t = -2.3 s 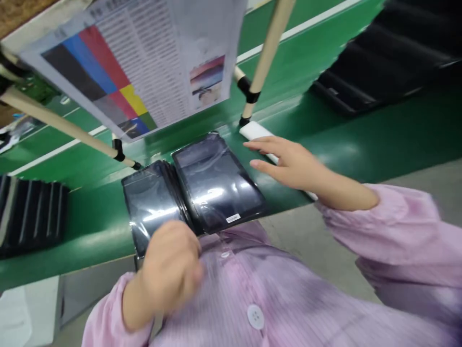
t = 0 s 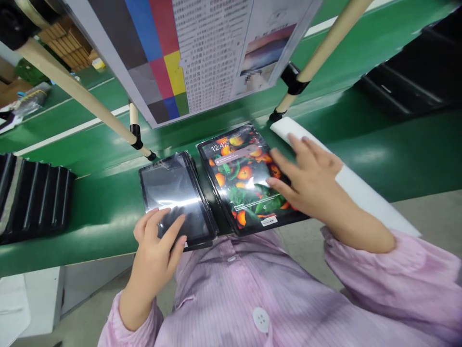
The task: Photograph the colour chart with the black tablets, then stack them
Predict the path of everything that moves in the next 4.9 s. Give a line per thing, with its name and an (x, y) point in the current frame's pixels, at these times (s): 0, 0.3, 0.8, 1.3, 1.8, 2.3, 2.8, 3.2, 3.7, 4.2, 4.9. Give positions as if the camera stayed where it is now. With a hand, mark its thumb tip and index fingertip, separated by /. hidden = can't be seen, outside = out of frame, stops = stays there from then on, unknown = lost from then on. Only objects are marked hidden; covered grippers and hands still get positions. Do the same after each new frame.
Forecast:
white foam strip: (350, 183) (350, 183) (326, 176) (326, 171) (294, 150) (280, 161) (268, 170) (383, 166) (389, 169) (329, 169) (331, 175)
left hand: (177, 235)/(183, 219) (179, 251)/(186, 237) (173, 254)/(180, 243) (167, 254)/(176, 241) (170, 255)/(175, 240) (171, 251)/(177, 238) (135, 240)/(138, 226) (237, 226)/(250, 213) (264, 231)/(270, 217) (204, 249)/(209, 237) (168, 246)/(133, 211)
right hand: (270, 179)/(267, 161) (308, 165)/(316, 152) (310, 172)/(322, 157) (315, 172)/(327, 158) (311, 184)/(309, 158) unknown

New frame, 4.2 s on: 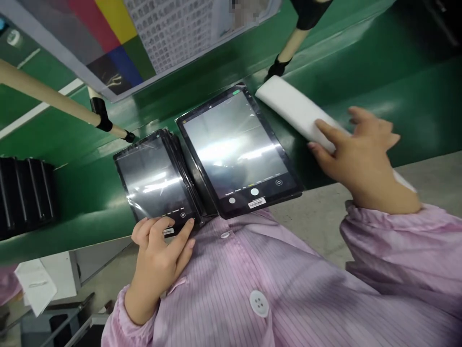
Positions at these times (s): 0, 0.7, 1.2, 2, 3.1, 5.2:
white foam strip: (328, 133) (335, 143) stops
black tablet: (154, 185) (155, 189) (152, 190) (143, 132) (146, 197) (132, 228)
black tablet: (237, 151) (237, 151) (237, 151) (237, 151) (237, 151) (221, 170)
left hand: (187, 235)/(192, 224) (157, 231)/(117, 202) (115, 205)/(122, 199) (123, 246)/(98, 196) (109, 230)/(89, 199) (186, 205)/(162, 171)
right hand: (307, 141)/(317, 123) (274, 182)/(275, 136) (283, 173)/(279, 137) (263, 140)/(201, 116) unknown

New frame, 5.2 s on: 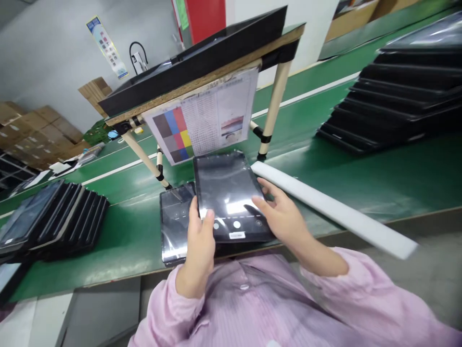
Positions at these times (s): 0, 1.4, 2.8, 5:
black tablet: (231, 200) (201, 178) (245, 201) (239, 198)
left hand: (211, 208)/(197, 195) (222, 224)/(166, 203) (215, 218)/(205, 201) (229, 223)/(214, 199)

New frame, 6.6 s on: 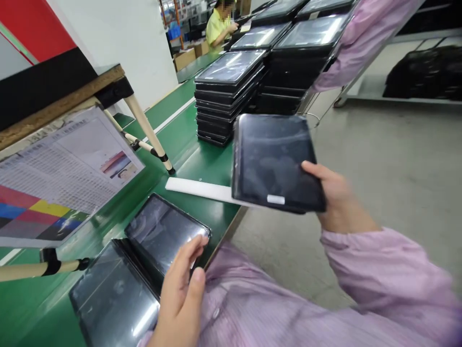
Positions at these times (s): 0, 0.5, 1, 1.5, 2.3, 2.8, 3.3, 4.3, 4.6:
white foam strip: (220, 193) (220, 193) (197, 192) (222, 195) (222, 195) (208, 191) (203, 196) (191, 208) (229, 191)
black tablet: (276, 162) (257, 135) (205, 174) stops
left hand: (199, 261)/(197, 233) (131, 304)/(134, 292) (119, 255)/(113, 246) (119, 243)/(120, 239) outside outside/(68, 329) outside/(141, 345) outside (166, 304)/(175, 276)
right hand: (297, 162)/(286, 168) (252, 129)/(251, 130) (182, 195)/(178, 187) (163, 208)/(162, 196) (192, 243)/(189, 245) (202, 202)/(199, 189) unknown

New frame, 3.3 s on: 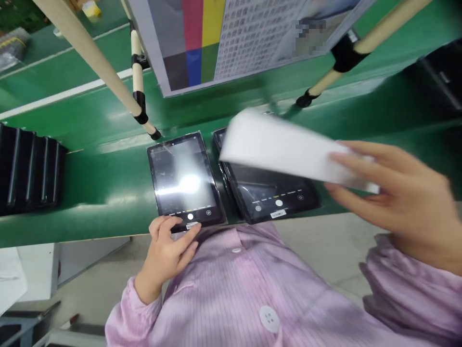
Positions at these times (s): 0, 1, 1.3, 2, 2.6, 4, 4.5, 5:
white foam strip: (331, 159) (312, 163) (399, 182) (404, 176) (364, 179) stops
black tablet: (185, 183) (185, 183) (185, 183) (185, 183) (185, 183) (191, 157) (222, 124) (225, 125)
left hand: (190, 238)/(198, 226) (157, 228)/(161, 214) (242, 225)/(266, 215) (219, 235)/(224, 222) (205, 234)/(209, 218) (153, 214)/(144, 180) (239, 208)/(152, 180) (234, 213)/(155, 171)

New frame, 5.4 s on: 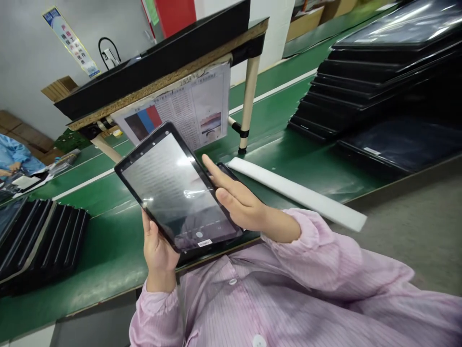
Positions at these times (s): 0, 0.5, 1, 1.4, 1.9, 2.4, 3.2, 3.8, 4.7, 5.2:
black tablet: (175, 191) (182, 203) (179, 213) (191, 217) (175, 224) (177, 220) stops
black tablet: (230, 175) (230, 175) (230, 175) (230, 175) (230, 175) (218, 191) (205, 182) (177, 188) (189, 186) (245, 168)
left hand: (151, 217)/(143, 204) (156, 225)/(149, 211) (153, 235)/(146, 225) (164, 235)/(156, 225) (150, 230)/(149, 222) (229, 235)/(215, 213) unknown
right hand: (214, 190)/(196, 160) (194, 188)/(187, 142) (196, 171)/(189, 174) (199, 162)/(205, 180) (234, 170)/(231, 175) (244, 193)/(246, 184) (244, 185)/(235, 168) (231, 174)/(206, 172) (236, 176)/(207, 176) (245, 169)/(230, 133)

